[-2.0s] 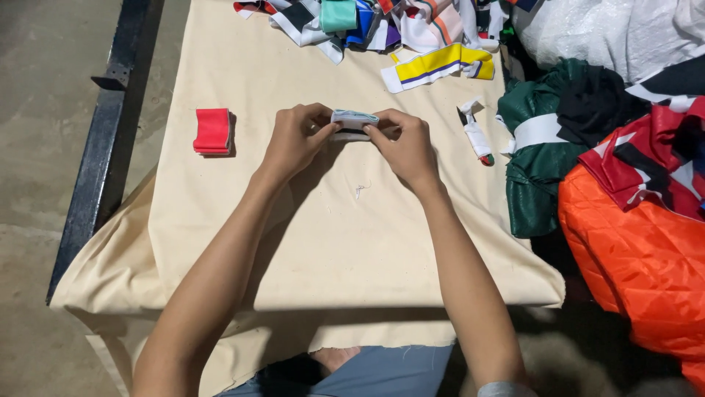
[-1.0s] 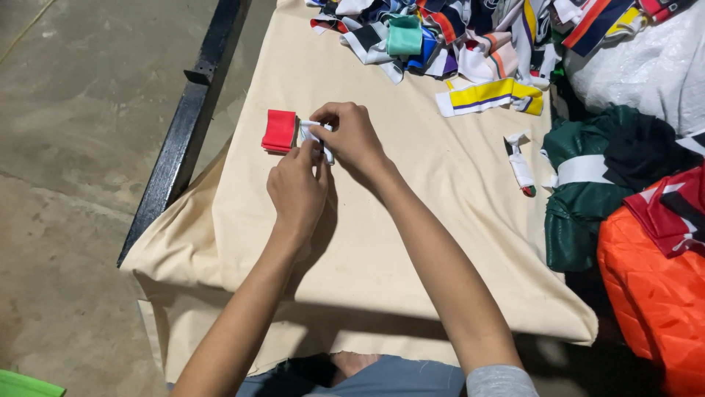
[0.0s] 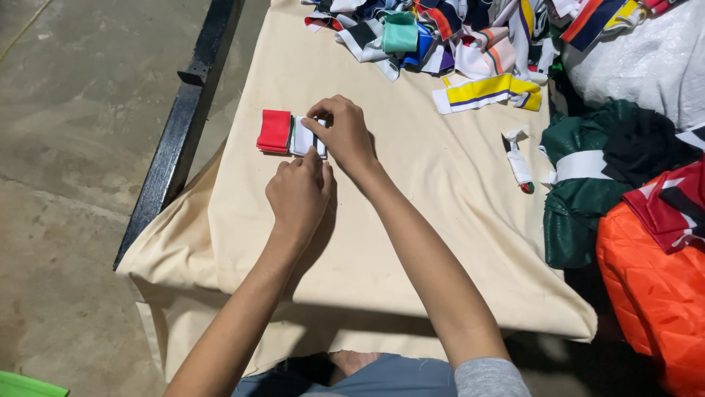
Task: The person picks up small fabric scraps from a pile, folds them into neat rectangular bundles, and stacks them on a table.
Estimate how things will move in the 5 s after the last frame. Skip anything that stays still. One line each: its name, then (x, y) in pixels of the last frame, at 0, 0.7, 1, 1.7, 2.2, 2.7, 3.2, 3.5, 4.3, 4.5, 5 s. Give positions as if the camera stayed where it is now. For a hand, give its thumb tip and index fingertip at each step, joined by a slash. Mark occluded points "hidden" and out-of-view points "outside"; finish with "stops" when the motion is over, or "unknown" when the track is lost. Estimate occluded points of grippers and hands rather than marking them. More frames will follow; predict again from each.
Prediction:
white fabric bundle with black stripes: (307, 137) (325, 136) stops
yellow and white fabric strip with blue stripe: (486, 93) (486, 93) (493, 93) (478, 106) (444, 116) (430, 121) (435, 118) (438, 135) (435, 142) (440, 132) (421, 150)
left hand: (325, 164)/(313, 152) (427, 148)/(433, 132) (459, 123)/(458, 98) (430, 166)/(421, 167) (418, 154)/(409, 166) (401, 107)/(406, 122) (416, 144)/(409, 140) (408, 172)/(409, 169) (410, 180)/(407, 185) (413, 150)/(413, 162) (419, 165)/(411, 176)
right hand: (305, 121)/(309, 115) (453, 133)/(456, 128) (461, 130)/(461, 125) (442, 126)/(440, 132) (427, 113)/(417, 131) (410, 121)/(406, 148) (421, 116)/(413, 125) (459, 112)/(431, 107) (452, 112)/(429, 103) (445, 114)/(413, 102) (439, 115)/(414, 106)

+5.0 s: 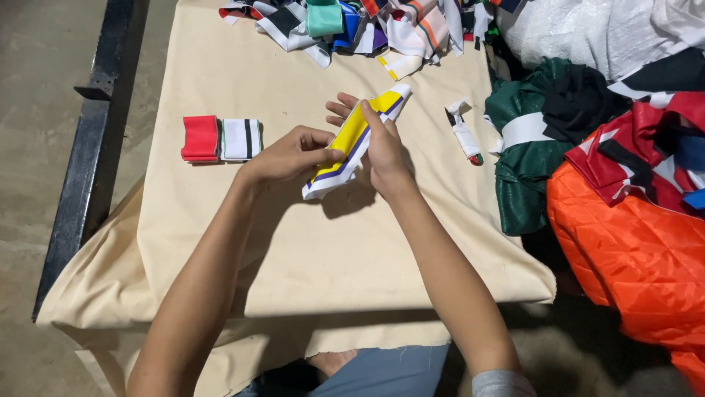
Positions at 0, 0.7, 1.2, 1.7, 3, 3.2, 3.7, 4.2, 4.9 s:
yellow and white fabric strip with blue stripe: (355, 138) (334, 102) (340, 151) (338, 147) (345, 162) (342, 156) stops
left hand: (347, 156)/(343, 168) (293, 93)/(299, 102) (332, 119)/(312, 115) (321, 115)/(324, 96) (319, 106)/(317, 85) (331, 111)/(322, 73) (326, 120)/(321, 67) (328, 106)/(322, 77) (325, 99)/(331, 91)
right hand: (364, 99)/(339, 92) (390, 100)/(371, 87) (381, 99)/(356, 111) (343, 109)/(334, 107) (358, 96)/(358, 95) (353, 98)/(349, 98) (352, 104)/(353, 106) (343, 107)/(349, 104) (342, 106)/(346, 104)

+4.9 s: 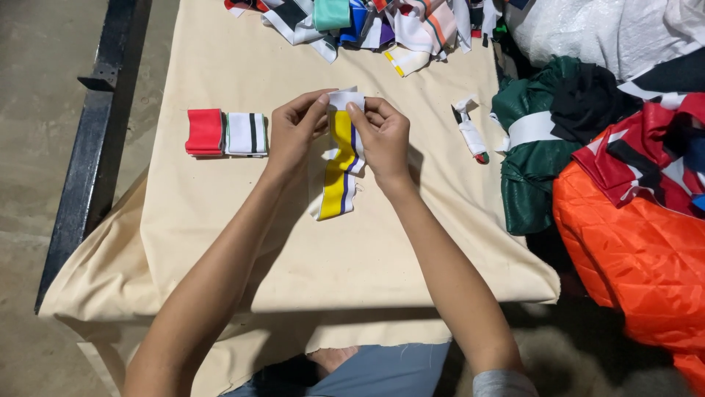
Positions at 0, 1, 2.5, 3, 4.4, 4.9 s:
yellow and white fabric strip with blue stripe: (343, 156) (343, 158) (344, 137) (348, 110) (322, 96) (338, 123)
left hand: (329, 95)/(335, 87) (338, 101)/(340, 92) (289, 80)/(294, 82) (272, 78)/(276, 80) (221, 79)/(225, 80) (269, 83)/(274, 82)
right hand: (346, 102)/(351, 100) (348, 101)/(350, 97) (342, 123)/(348, 144) (406, 96)/(393, 112) (397, 103)/(409, 99) (395, 103)/(396, 101)

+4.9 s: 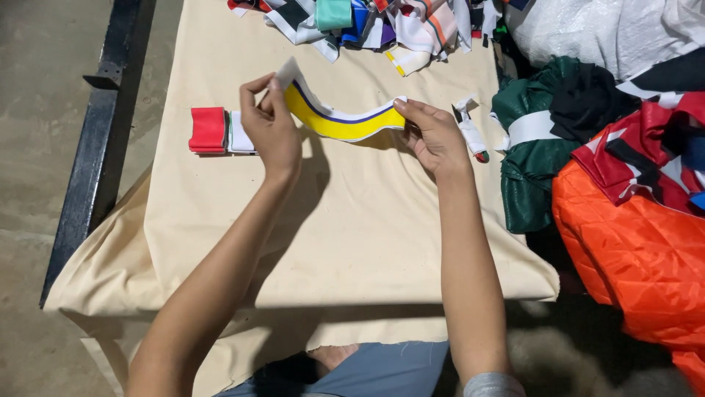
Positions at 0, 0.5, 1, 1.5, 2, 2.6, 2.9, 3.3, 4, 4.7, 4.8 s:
yellow and white fabric strip with blue stripe: (339, 124) (348, 129) (355, 123) (329, 99) (332, 98) (356, 114) (354, 115) stops
left hand: (271, 83)/(276, 82) (317, 109)/(319, 104) (305, 102)/(306, 97) (232, 90)/(225, 86) (232, 91)/(231, 76) (359, 118)/(357, 86) (365, 127)/(369, 105) (368, 129)/(377, 111) (370, 132)/(378, 114) (374, 138)/(382, 115) (380, 138)/(384, 115)
right hand: (396, 104)/(397, 101) (369, 111)/(368, 121) (396, 99)/(394, 105) (418, 98)/(415, 104) (418, 93)/(415, 98) (370, 112)/(371, 118) (377, 110)/(377, 121) (377, 109)/(375, 121) (380, 110)/(381, 116) (377, 111)/(376, 120) (377, 112)/(376, 121)

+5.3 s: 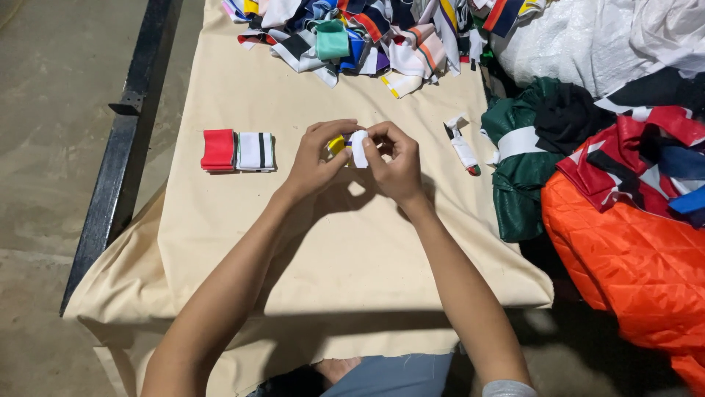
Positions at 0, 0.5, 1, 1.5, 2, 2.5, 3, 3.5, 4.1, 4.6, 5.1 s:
yellow and white fabric strip with blue stripe: (350, 146) (363, 128) (351, 130) (349, 130) (354, 133) (354, 127) (356, 139) stops
left hand: (347, 153)/(361, 127) (344, 136)/(344, 131) (330, 127)/(325, 121) (325, 127)/(322, 121) (325, 129)/(321, 125) (327, 127)/(323, 121) (344, 136)/(340, 133) (355, 142)/(353, 138) (348, 139)/(349, 134) (342, 132)/(349, 125) (348, 154)/(350, 137)
right hand: (364, 137)/(364, 138) (408, 116)/(406, 118) (388, 126)/(387, 124) (382, 131)/(380, 129) (388, 131)/(386, 128) (389, 133)/(387, 130) (371, 134)/(374, 133) (358, 139)/(362, 136) (356, 143)/(356, 137) (362, 135)/(361, 130) (362, 139)/(364, 132)

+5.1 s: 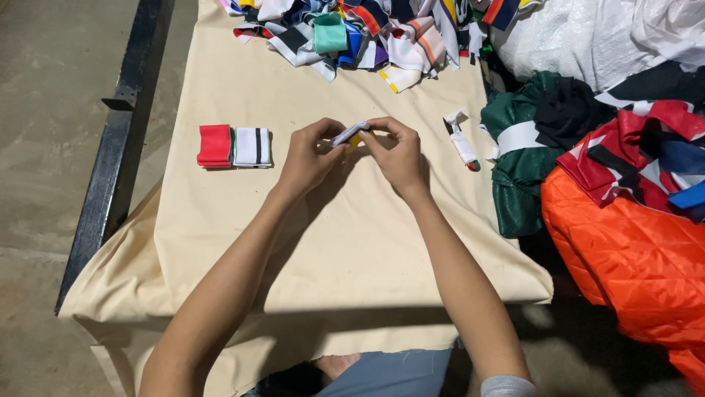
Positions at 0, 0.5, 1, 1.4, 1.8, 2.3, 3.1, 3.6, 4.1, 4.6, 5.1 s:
yellow and white fabric strip with blue stripe: (350, 136) (347, 138) (335, 135) (255, 140) (247, 142) (253, 139) (250, 144) stops
bunch of mint green and white fabric scraps: (331, 34) (331, 34) (331, 34) (331, 34) (331, 34) (331, 34) (331, 34) (331, 34) (331, 34) (336, 28) (337, 63)
left hand: (346, 149)/(348, 133) (333, 145)/(338, 131) (322, 134)/(321, 127) (240, 153)/(244, 149) (236, 165)/(238, 156) (249, 161)/(250, 128) (300, 177)/(300, 144) (346, 147)/(338, 122) (321, 77)/(302, 46) (331, 60)/(327, 26) (332, 100)/(326, 64)
right hand: (360, 134)/(362, 127) (361, 145)/(362, 135) (343, 131)/(346, 120) (252, 127)/(253, 115) (238, 126)/(235, 117) (269, 134)/(269, 139) (310, 141)/(309, 120) (350, 125)/(347, 125) (324, 71)/(335, 72) (335, 43)/(355, 30) (350, 82)/(357, 69)

